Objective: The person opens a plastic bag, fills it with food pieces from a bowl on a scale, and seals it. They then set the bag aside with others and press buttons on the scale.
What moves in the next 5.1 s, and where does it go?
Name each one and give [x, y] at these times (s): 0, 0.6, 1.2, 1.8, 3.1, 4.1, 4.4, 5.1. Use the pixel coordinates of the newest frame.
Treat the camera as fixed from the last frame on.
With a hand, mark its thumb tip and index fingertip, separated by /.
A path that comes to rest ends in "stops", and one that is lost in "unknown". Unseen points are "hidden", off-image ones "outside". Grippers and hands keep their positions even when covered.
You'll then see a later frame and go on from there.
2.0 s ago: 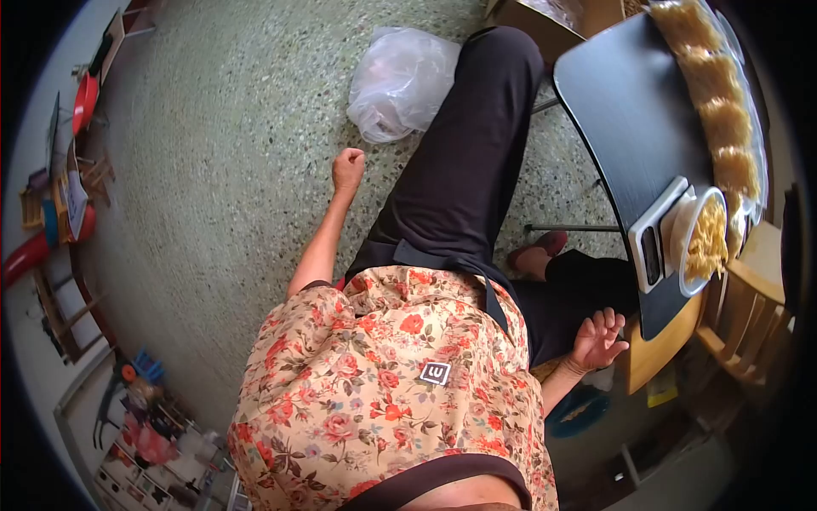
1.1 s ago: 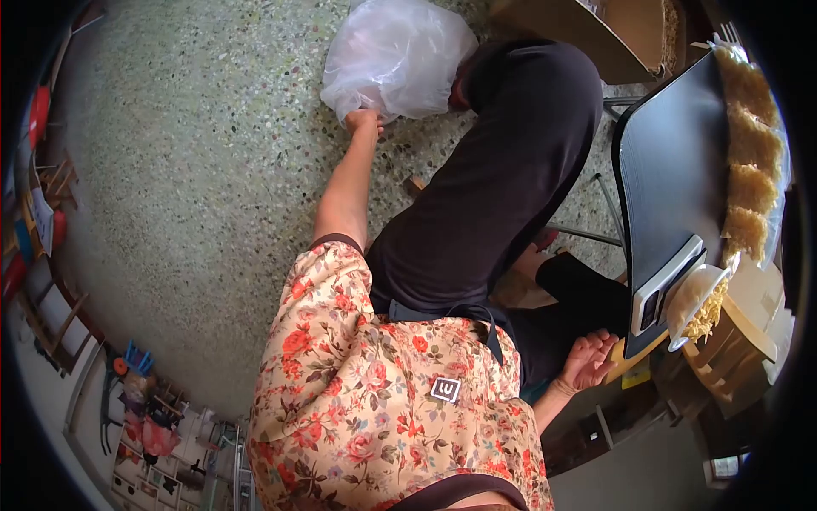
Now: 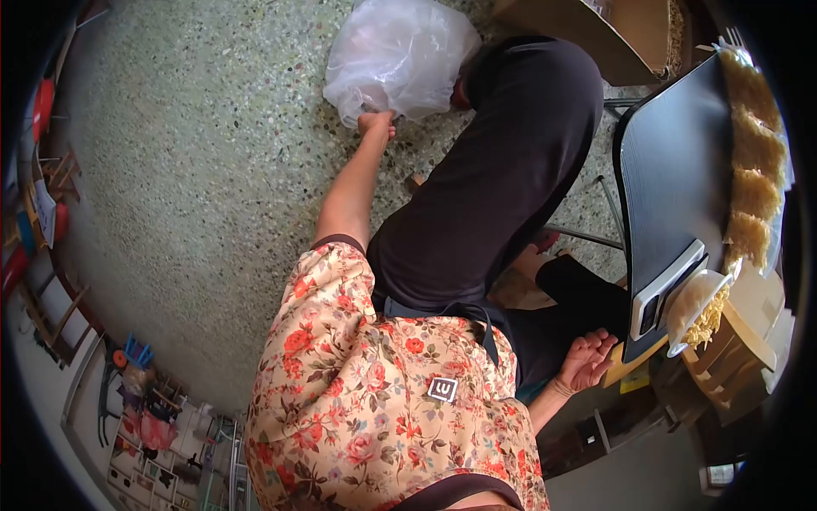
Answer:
small clear zip bag: hidden hidden hidden hidden [636, 395] [598, 385] [615, 376] [597, 366]
left hand: [393, 113]/[389, 118] [369, 97]/[366, 99] [361, 97]/[357, 103] [388, 117]/[388, 120] [614, 394]/[621, 398] [601, 387]/[610, 394] [604, 378]/[610, 385] [585, 376]/[593, 378]
right hand: [612, 364]/[616, 337] [612, 366]/[616, 340] [612, 372]/[617, 346] [612, 361]/[615, 335] [607, 429]/[651, 427] [605, 373]/[604, 375] [591, 382]/[617, 364] [609, 357]/[611, 353]

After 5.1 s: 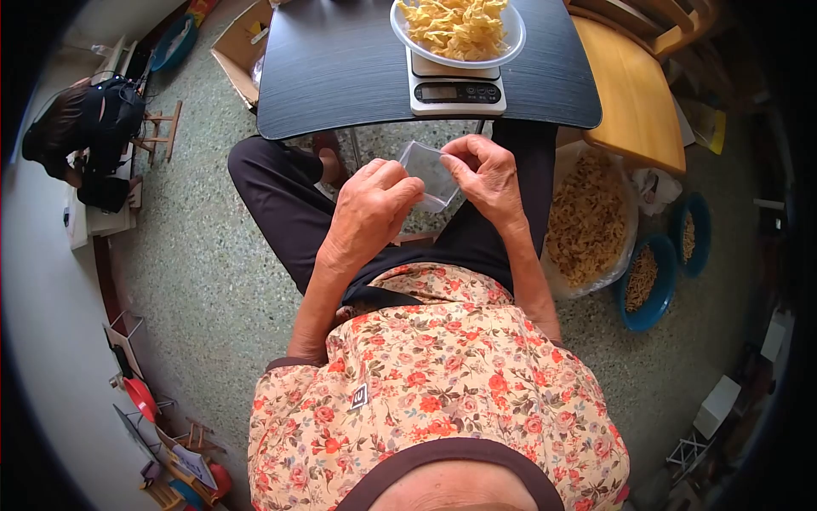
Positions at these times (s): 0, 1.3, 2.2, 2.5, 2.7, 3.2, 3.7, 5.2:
small clear zip bag: [429, 179] [416, 203] [361, 129] [293, 44] [314, 34] [335, 20] [339, 9] [342, 13]
left hand: [419, 199]/[416, 190] [395, 190]/[394, 180] [320, 128]/[318, 116] [244, 20]/[237, 8] outside outside outside [338, 4]/outside
right hand: [447, 159]/[447, 155] [429, 194]/[434, 184] [460, 148]/[467, 120] [525, 123]/[522, 117] [521, 114]/[519, 110] [509, 80]/[507, 76] outside outside

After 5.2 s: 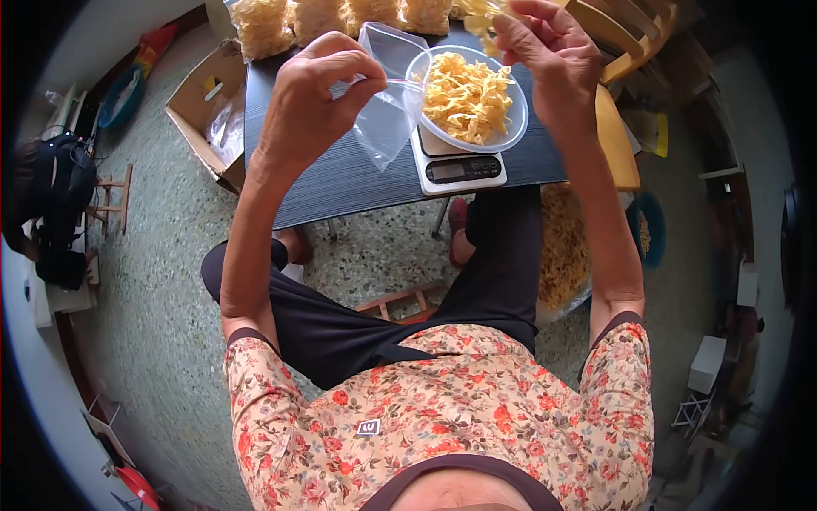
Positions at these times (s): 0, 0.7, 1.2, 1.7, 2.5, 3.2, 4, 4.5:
small clear zip bag: [387, 98] [383, 98] [390, 98] [388, 98] [383, 113] [384, 103] [396, 106] [407, 102]
clump of dried yellow food strips: [480, 22] [371, 129] [378, 125] [376, 127] hidden hidden hidden hidden
clump of dried yellow food strips: hidden hidden hidden [504, 59] [394, 48] hidden hidden hidden
clump of dried yellow food strips: hidden hidden hidden hidden hidden hidden [515, 67] [477, 41]
left hand: [381, 86]/[380, 76] [378, 83]/[375, 72] [387, 90]/[382, 79] [382, 89]/[379, 79] [396, 101]/[392, 93] [378, 93]/[375, 82] [394, 100]/[389, 89] [406, 109]/[404, 99]
right hand: [500, 18]/[508, 11] [522, 87]/[517, 74] [491, 90]/[489, 74] [523, 56]/[521, 51] [433, 48]/[432, 48] [512, 99]/[509, 81] [525, 81]/[528, 74] [477, 50]/[483, 47]

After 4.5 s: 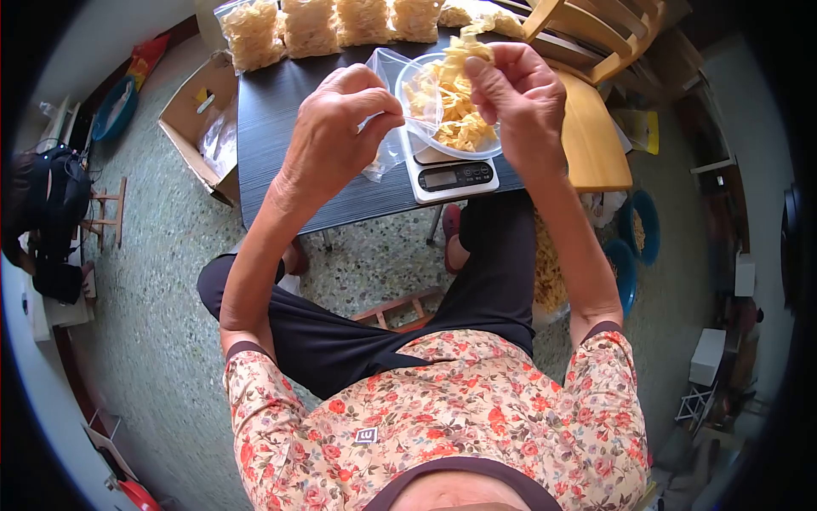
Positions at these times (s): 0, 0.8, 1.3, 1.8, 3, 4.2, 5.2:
small clear zip bag: [398, 112] [372, 113] [383, 114] [381, 111] [393, 118] [360, 116] [384, 117]
clump of dried yellow food strips: hidden hidden [498, 97] [518, 84] [422, 89] hidden hidden
left hand: [398, 120]/[395, 110] [365, 102]/[358, 90] [378, 110]/[374, 98] [378, 109]/[373, 99] [389, 118]/[390, 110] [351, 113]/[350, 103] [381, 115]/[378, 105]
right hand: [466, 59]/[472, 56] [492, 126]/[489, 109] [504, 108]/[507, 97] [527, 85]/[526, 82] [440, 73]/[438, 74] [471, 83]/[460, 68] [514, 52]/[514, 47]

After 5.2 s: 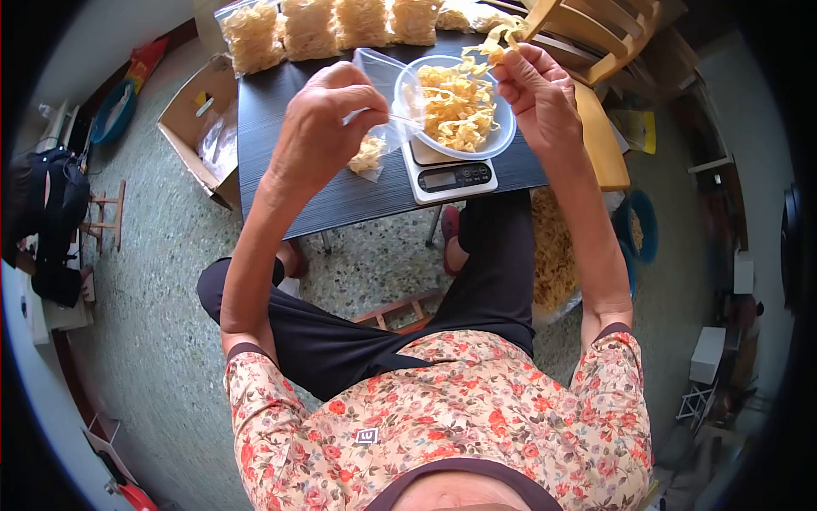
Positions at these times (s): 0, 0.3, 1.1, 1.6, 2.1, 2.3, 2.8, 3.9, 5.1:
small clear zip bag: [386, 118] [388, 126] [366, 122] [374, 123] stops
clump of dried yellow food strips: [497, 43] [394, 87] hidden hidden hidden hidden hidden hidden hidden
clump of dried yellow food strips: hidden hidden hidden hidden [472, 86] [479, 64] [462, 65] [489, 42] [401, 69]
left hand: [382, 116]/[379, 106] [383, 121]/[383, 109] [358, 109]/[357, 100] [368, 113]/[367, 103] [371, 116]/[369, 106] [367, 115]/[365, 103] [369, 117]/[367, 106] [373, 116]/[369, 106] [375, 114]/[372, 105]
right hand: [511, 53]/[512, 48] [410, 90]/[416, 87] [484, 79]/[482, 76] [456, 106]/[452, 89] [482, 94]/[484, 82] [490, 79]/[492, 71] [477, 72]/[481, 63] [497, 37]/[504, 38] [412, 59]/[418, 65]

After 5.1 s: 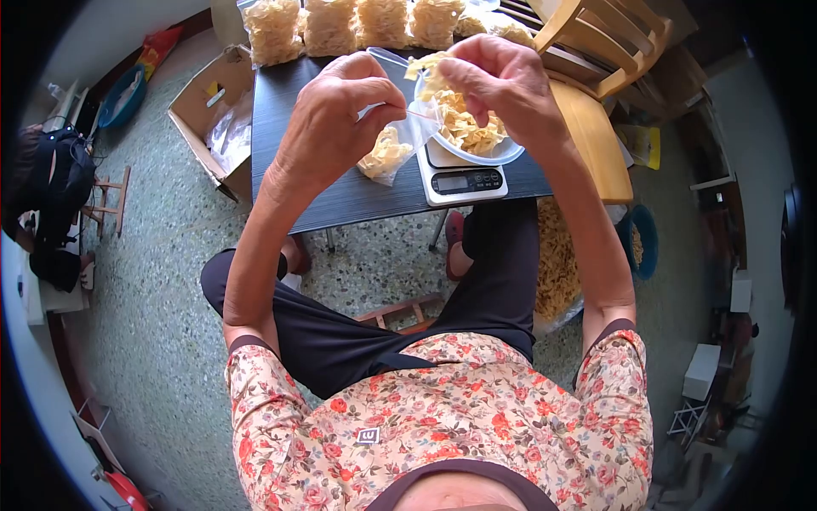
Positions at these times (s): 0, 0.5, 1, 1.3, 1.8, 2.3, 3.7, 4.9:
small clear zip bag: [398, 123] [393, 130] [383, 125] [382, 125] [387, 123] [397, 119] [399, 128] [393, 125]
clump of dried yellow food strips: [429, 72] [394, 83] [392, 97] hidden hidden hidden hidden hidden
left hand: [401, 112]/[398, 104] [394, 117]/[394, 107] [368, 117]/[360, 110] [358, 117]/[350, 106] [371, 109]/[371, 103] [384, 106]/[388, 99] [386, 112]/[381, 105] [368, 119]/[354, 112]
right hand: [441, 62]/[444, 69] [400, 66]/[397, 78] [413, 127]/[421, 110] [410, 97]/[417, 85] [487, 51]/[480, 38] [481, 99]/[483, 82] [437, 89]/[429, 85] [501, 126]/[501, 111]

